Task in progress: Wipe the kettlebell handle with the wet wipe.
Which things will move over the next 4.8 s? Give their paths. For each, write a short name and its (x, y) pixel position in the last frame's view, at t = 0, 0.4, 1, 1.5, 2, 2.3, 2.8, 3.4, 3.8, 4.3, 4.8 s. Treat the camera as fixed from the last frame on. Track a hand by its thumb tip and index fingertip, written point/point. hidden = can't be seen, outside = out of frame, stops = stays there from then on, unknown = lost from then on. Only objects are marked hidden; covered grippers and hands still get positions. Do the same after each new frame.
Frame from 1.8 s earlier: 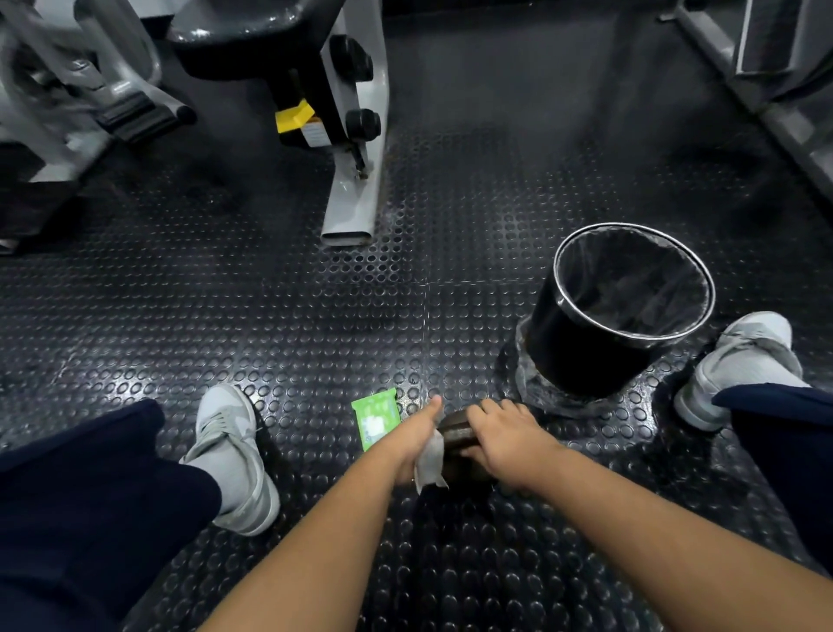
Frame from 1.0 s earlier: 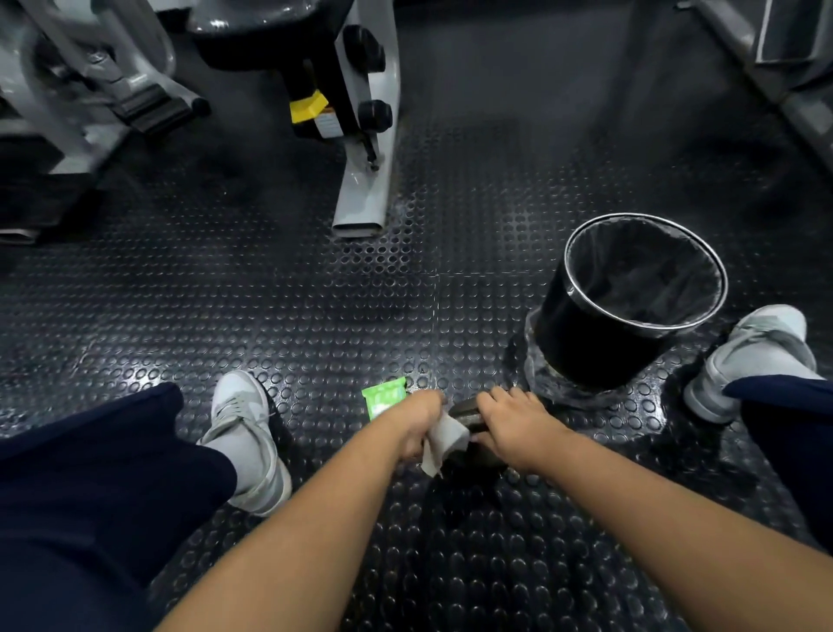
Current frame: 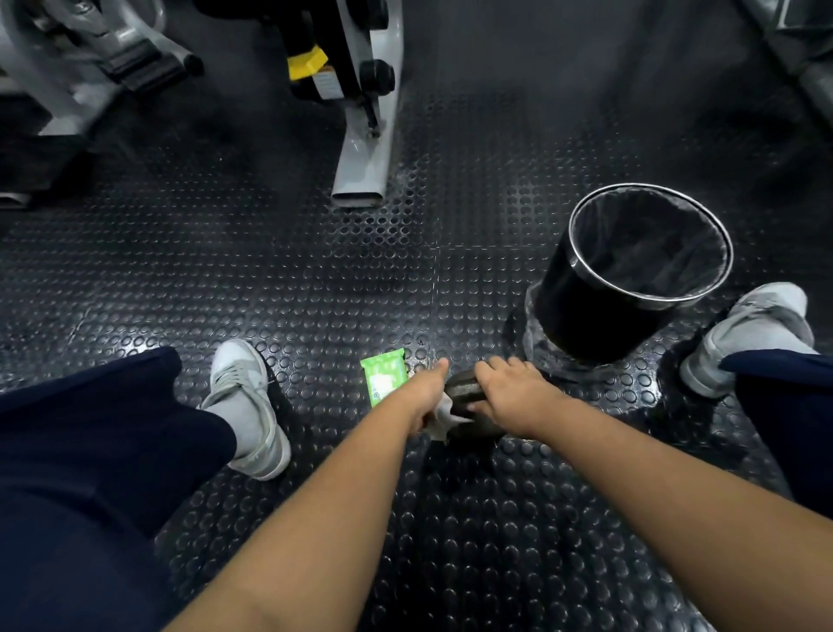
white wet wipe: (442, 416) (445, 402) (437, 403) (447, 413) (439, 413) (434, 405) (439, 413) (442, 414) (437, 409) (438, 400) (432, 395)
left hand: (444, 353)/(450, 397) (441, 366)/(443, 373) (437, 363)/(435, 372) (442, 364)/(456, 399) (461, 345)/(459, 383) (447, 335)/(447, 382) (449, 338)/(465, 406) (457, 337)/(475, 406) (449, 328)/(460, 381) (486, 325)/(463, 352) (486, 327)/(450, 404)

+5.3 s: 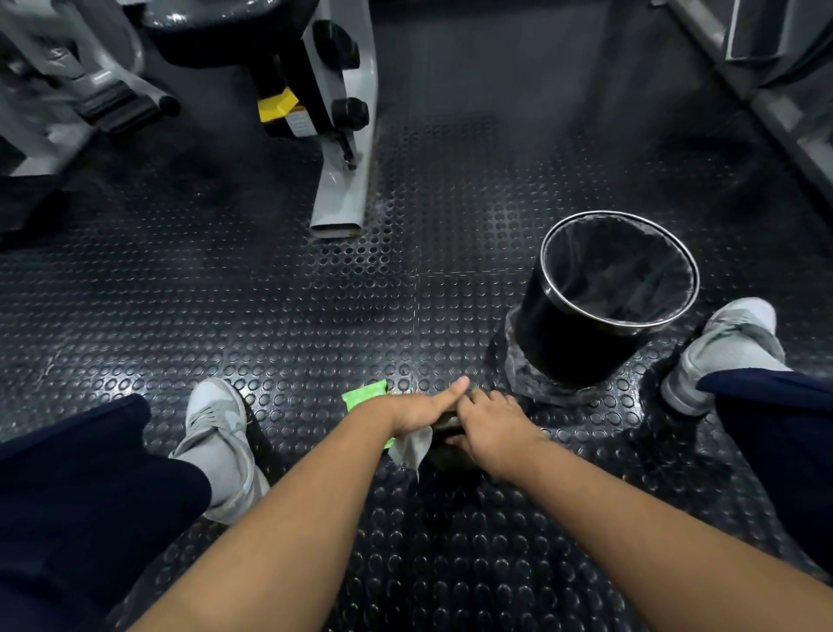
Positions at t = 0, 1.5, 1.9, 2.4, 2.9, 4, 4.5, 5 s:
white wet wipe: (413, 448) (412, 432) (406, 457) (404, 460) (399, 430) (437, 463) (412, 451) (407, 443)
left hand: (473, 376)/(446, 410) (481, 356)/(437, 423) (474, 373)/(442, 416) (472, 375)/(445, 427) (415, 410)/(419, 411) (446, 432)/(441, 415) (445, 430)/(429, 419) (446, 429)/(431, 417)
right hand: (448, 434)/(459, 398) (455, 436)/(462, 410) (450, 436)/(461, 402) (450, 435)/(460, 404) (448, 439)/(461, 412) (449, 452)/(449, 450) (415, 455)/(411, 429) (407, 453)/(407, 425)

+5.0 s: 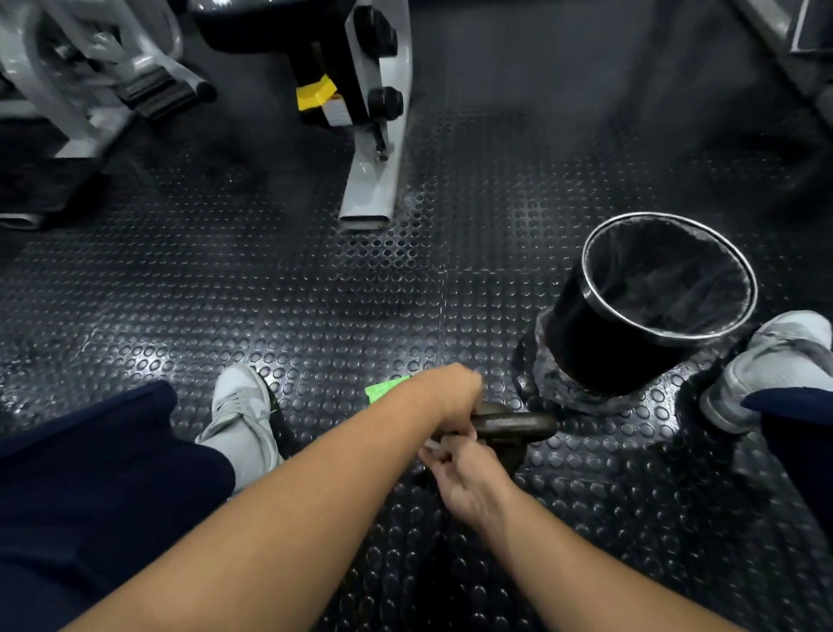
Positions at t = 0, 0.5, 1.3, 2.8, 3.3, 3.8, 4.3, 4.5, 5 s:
white wet wipe: (433, 446) (430, 449) (434, 442) (427, 463) (434, 456) (434, 457) (434, 455) (433, 457) (439, 461)
right hand: (434, 456)/(434, 428) (434, 454)/(436, 429) (430, 449)/(432, 427) (446, 462)/(441, 439) (430, 448)/(430, 431) (431, 452)/(432, 431) (427, 459)/(429, 432) (443, 463)/(441, 443) (425, 461)/(427, 455)

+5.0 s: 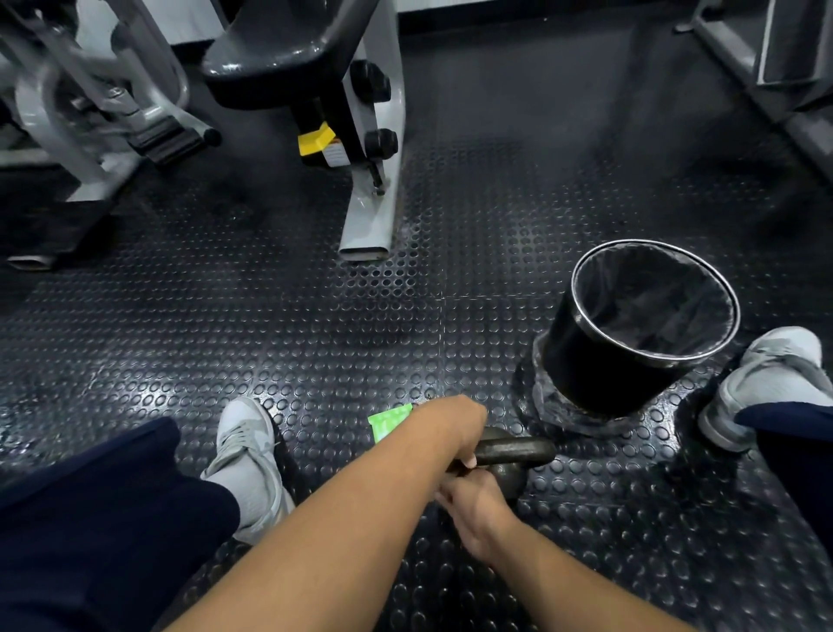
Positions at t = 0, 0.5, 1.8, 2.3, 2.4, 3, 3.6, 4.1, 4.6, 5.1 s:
white wet wipe: (442, 487) (437, 480) (442, 476) (437, 477) (443, 470) (458, 486) (451, 478) (447, 483) stops
left hand: (471, 462)/(465, 436) (474, 461)/(462, 438) (473, 459)/(461, 439) (472, 461)/(462, 438) (472, 460)/(462, 437) (474, 460)/(462, 443) (471, 460)/(456, 446) (464, 458)/(460, 440) (455, 453)/(455, 442) (451, 443)/(454, 441)
right hand: (428, 488)/(430, 481) (437, 490)/(431, 461) (425, 489)/(423, 479) (421, 491)/(428, 472) (414, 489)/(413, 471) (475, 479)/(461, 487) (433, 500)/(437, 485) (429, 500)/(428, 493) (431, 517)/(437, 500) (433, 488)/(438, 475)

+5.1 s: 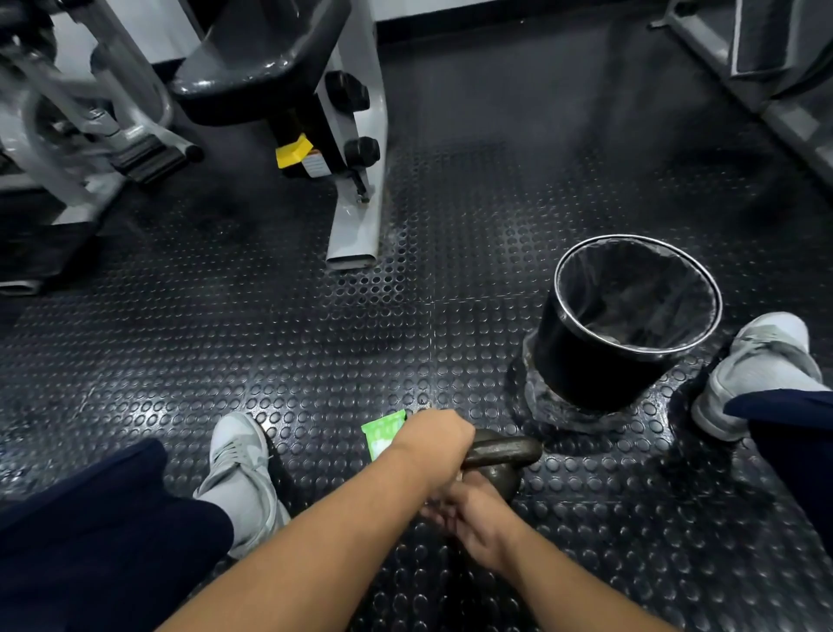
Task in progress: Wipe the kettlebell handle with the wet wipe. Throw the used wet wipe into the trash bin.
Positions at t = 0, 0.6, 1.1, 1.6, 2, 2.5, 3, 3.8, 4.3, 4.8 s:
white wet wipe: (442, 495) (445, 496) (439, 489) (448, 495) (438, 501) (441, 499) (451, 494) (468, 493) (563, 365) (644, 280)
left hand: (440, 449)/(444, 447) (442, 449)/(444, 446) (453, 468)/(446, 450) (454, 467)/(446, 452) (443, 462)/(443, 453) (444, 457)/(442, 455) (442, 457)/(442, 457) (477, 456)/(476, 436) (565, 371)/(569, 356) (638, 271)/(644, 253)
right hand: (425, 496)/(430, 483) (433, 511)/(427, 494) (437, 517)/(435, 505) (453, 524)/(451, 500) (425, 501)/(424, 488) (433, 510)/(429, 507) (440, 522)/(442, 485) (468, 482)/(471, 487) (572, 374)/(577, 358) (655, 280)/(656, 265)

